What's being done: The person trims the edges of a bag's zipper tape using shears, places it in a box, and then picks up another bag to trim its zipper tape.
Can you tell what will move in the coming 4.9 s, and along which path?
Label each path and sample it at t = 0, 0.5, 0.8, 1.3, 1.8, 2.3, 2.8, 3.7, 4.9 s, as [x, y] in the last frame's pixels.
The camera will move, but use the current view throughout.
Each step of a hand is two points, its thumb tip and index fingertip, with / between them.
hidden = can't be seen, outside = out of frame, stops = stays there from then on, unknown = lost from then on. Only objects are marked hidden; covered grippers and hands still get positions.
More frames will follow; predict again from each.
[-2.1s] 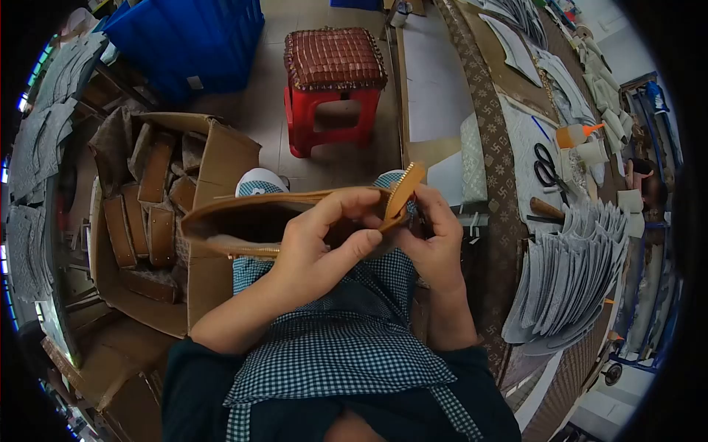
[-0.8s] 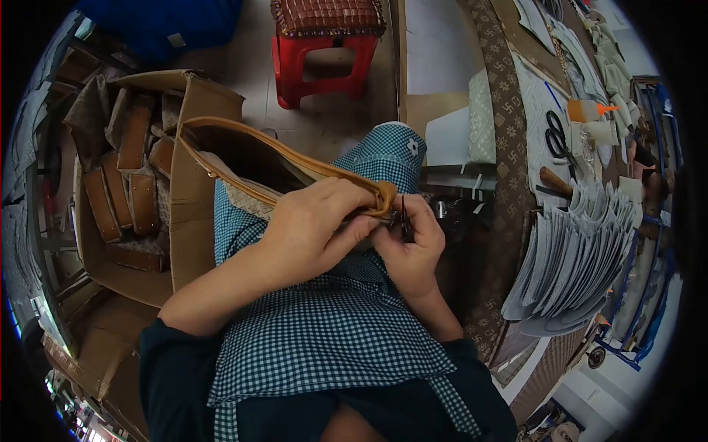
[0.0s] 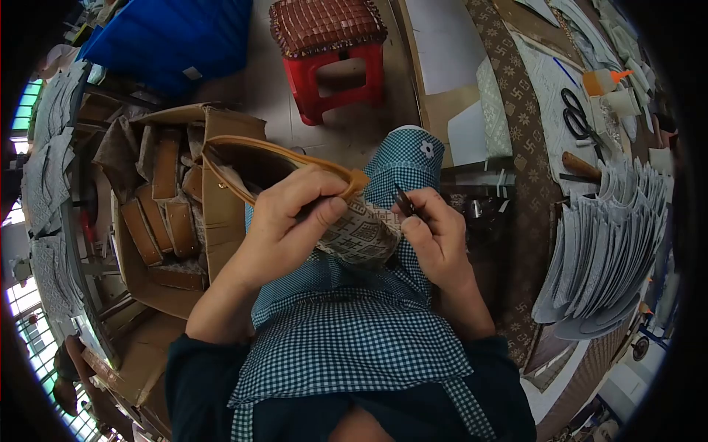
beige patterned bag with tan trim: [326, 210] [330, 209] [330, 210] [344, 228] [355, 241] [348, 236] [343, 226] [324, 222] [240, 194]
small black thread snips: [406, 203] [391, 208] [387, 203] [407, 188] [390, 194] [389, 192] [389, 194] [384, 203] [360, 192]
left hand: [345, 205]/[346, 195] [354, 202]/[354, 201] [351, 202]/[353, 196] [322, 181]/[335, 192] [338, 186]/[350, 197] [341, 186]/[350, 198] [349, 190]/[351, 189] [353, 207]/[351, 197] [329, 205]/[320, 191]
right hand: [401, 220]/[399, 204] [383, 224]/[391, 203] [378, 215]/[388, 196] [394, 202]/[399, 176] [379, 213]/[384, 182] [380, 209]/[386, 183] [386, 207]/[388, 188] [382, 218]/[384, 204] [362, 206]/[366, 198]

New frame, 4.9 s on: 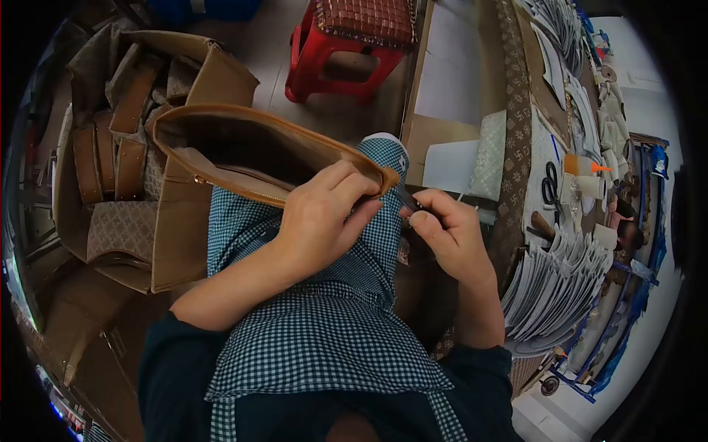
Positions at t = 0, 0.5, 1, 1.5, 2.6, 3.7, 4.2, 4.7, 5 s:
beige patterned bag with tan trim: [271, 160] [278, 160] [279, 158] [277, 158] [275, 153] hidden [278, 146] stops
left hand: [373, 204]/[373, 188] [373, 215]/[372, 199] [376, 215]/[373, 202] [373, 219]/[374, 203] [374, 219]/[379, 204] unknown
right hand: [411, 216]/[409, 209] [410, 223]/[406, 216] [412, 223]/[413, 215] [415, 224]/[419, 220] [422, 214]/[436, 216] [422, 208]/[440, 212] [416, 201]/[435, 201] stops

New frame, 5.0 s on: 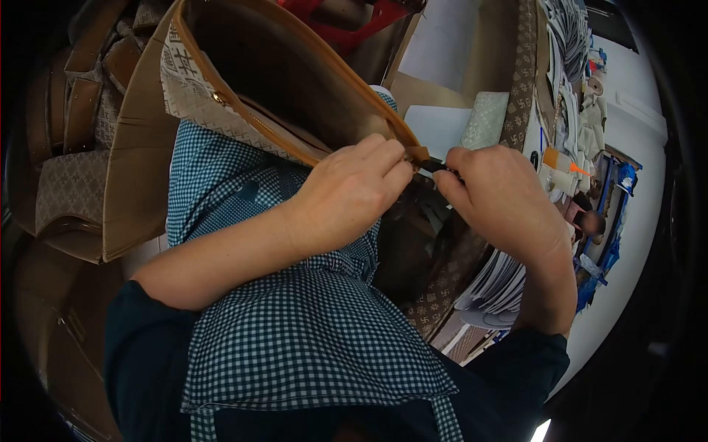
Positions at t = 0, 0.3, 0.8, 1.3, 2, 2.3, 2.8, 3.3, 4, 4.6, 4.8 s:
beige patterned bag with tan trim: [282, 80] [283, 80] [285, 82] [291, 83] [312, 85] [295, 85] [289, 82] [292, 82] [295, 78] [291, 82] [291, 82]
small black thread snips: [435, 167] [431, 164] [437, 168] [453, 169] [438, 164] [427, 162] [418, 170] [420, 169] [430, 165] [404, 184] [403, 185]
left hand: [399, 183]/[407, 167] [397, 183]/[406, 167] [397, 185]/[408, 166] [389, 184]/[401, 160] [383, 189]/[405, 168] [371, 193]/[382, 169] [371, 160]/[364, 155] [373, 156]/[368, 153] [378, 159]/[370, 158] [373, 165]/[369, 165] [374, 166]/[368, 165]
right hand: [446, 174]/[464, 177] [440, 172]/[458, 175] [448, 180]/[462, 177] [464, 180]/[472, 178] [435, 173]/[419, 165] [409, 161]/[410, 160] [399, 173]/[399, 166] [399, 172]/[403, 168] [417, 175]/[419, 168] [415, 194]/[435, 194] [414, 192]/[433, 193]

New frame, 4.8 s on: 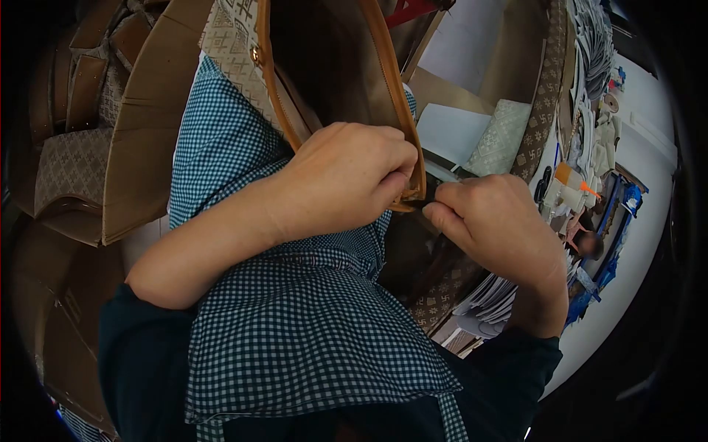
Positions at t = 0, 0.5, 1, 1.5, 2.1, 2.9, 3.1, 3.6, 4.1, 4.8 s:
beige patterned bag with tan trim: [315, 77] [297, 103] [291, 122] [318, 83] [430, 151] [424, 154] [424, 162] [439, 116] hidden hidden
small black thread snips: [425, 200] [458, 172] [425, 190] [447, 141] [476, 190] [472, 194] [481, 201] [528, 222] hidden hidden
left hand: [398, 179]/[392, 176] [360, 240]/[368, 220] [346, 255]/[343, 242] [364, 215]/[394, 192] [458, 200]/[472, 170] [444, 205]/[467, 178] [447, 206]/[469, 178] [519, 12]/[513, 9] unknown
right hand: [436, 210]/[453, 211] [427, 195]/[443, 178] [405, 190]/[413, 185] [431, 148]/[424, 150] [465, 208]/[468, 183] [462, 207]/[465, 189] [474, 209]/[475, 190] [526, 228]/[513, 217] [473, 194]/[454, 193] [366, 168]/[357, 172]

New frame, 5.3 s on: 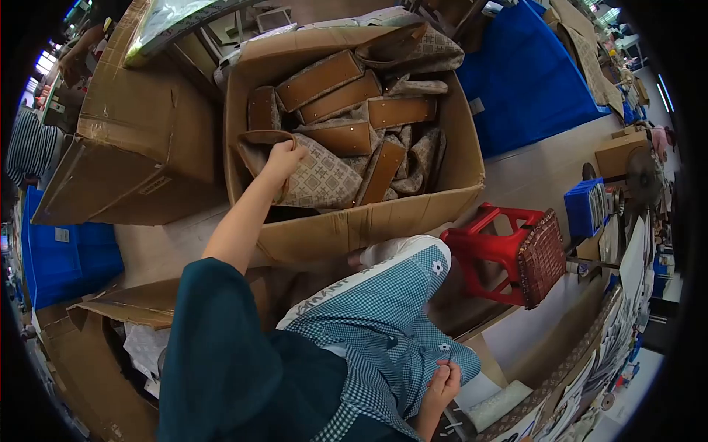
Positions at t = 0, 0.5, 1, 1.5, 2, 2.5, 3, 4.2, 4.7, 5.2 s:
small black thread snips: hidden [487, 370] [486, 392] [477, 384] [492, 422] [494, 420] [495, 416] [496, 412] [498, 415] [488, 407]
beige patterned bag with tan trim: [308, 171] [504, 303] [491, 373] [492, 390] [502, 425] [500, 424] [495, 418] [487, 412] [487, 411] [512, 395]
left hand: [306, 150]/[303, 156] [463, 246]/[454, 241] [502, 380]/[496, 369] [460, 381]/[464, 371] [499, 412]/[505, 401] [492, 416]/[500, 406] [492, 411]/[499, 403] [490, 407]/[498, 400] [493, 411]/[500, 402] [494, 399]/[503, 392]

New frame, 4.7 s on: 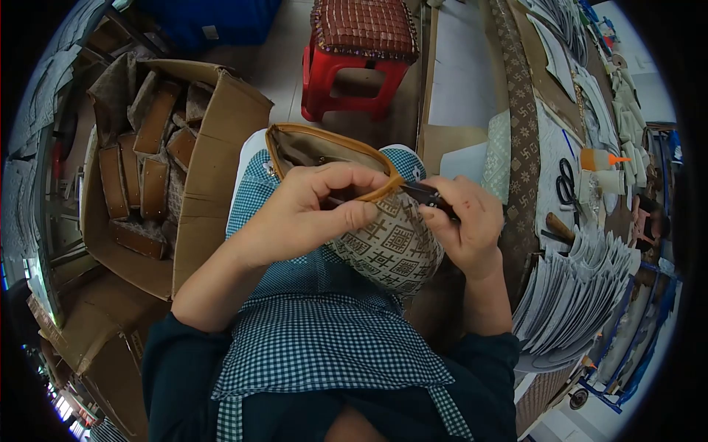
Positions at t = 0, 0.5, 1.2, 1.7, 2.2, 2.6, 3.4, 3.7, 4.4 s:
small black thread snips: [427, 197] [400, 201] [389, 209] [385, 208] [401, 220] [381, 208] [400, 233] [395, 231] [406, 226]
beige patterned bag with tan trim: [371, 219] [335, 171] [337, 183] [334, 184] [343, 186] [289, 170] [283, 167] [281, 162] [277, 158]
left hand: [374, 211]/[387, 184] [364, 192]/[370, 170] [364, 202]/[371, 185] [361, 205]/[367, 187] [381, 212]/[388, 191] [361, 206]/[363, 185] [361, 237]/[363, 209] [358, 237]/[362, 209] [367, 212]/[368, 203]
right hand: [417, 210]/[429, 184] [397, 219]/[398, 212] [383, 225]/[387, 222] [379, 224]/[385, 216] [393, 235]/[394, 224] [375, 223]/[374, 211] [396, 248]/[399, 240] [397, 247]/[400, 237] [403, 243]/[407, 231]

